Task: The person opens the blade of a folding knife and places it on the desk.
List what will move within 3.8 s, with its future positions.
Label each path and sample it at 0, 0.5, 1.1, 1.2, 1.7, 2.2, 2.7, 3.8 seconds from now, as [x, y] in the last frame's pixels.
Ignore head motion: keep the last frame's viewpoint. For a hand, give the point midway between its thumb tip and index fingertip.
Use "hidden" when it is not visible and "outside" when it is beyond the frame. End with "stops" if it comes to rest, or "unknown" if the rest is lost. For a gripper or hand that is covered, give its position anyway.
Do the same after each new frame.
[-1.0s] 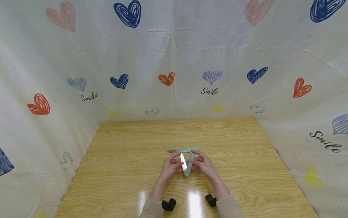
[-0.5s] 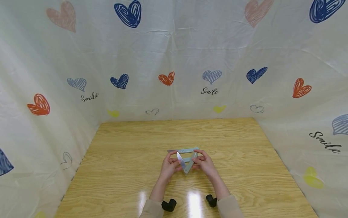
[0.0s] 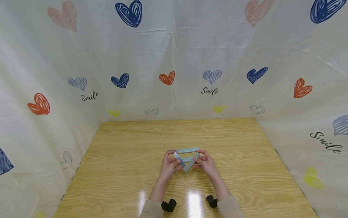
gray-green folding knife: [188, 168] [187, 165] [187, 162] [187, 161] [187, 159] stops
left hand: [175, 158] [174, 157] [171, 157] [171, 156] [170, 156] [169, 157] [169, 157] [169, 161]
right hand: [194, 156] [196, 156] [198, 155] [198, 155] [200, 154] [200, 154] [201, 155] [202, 157]

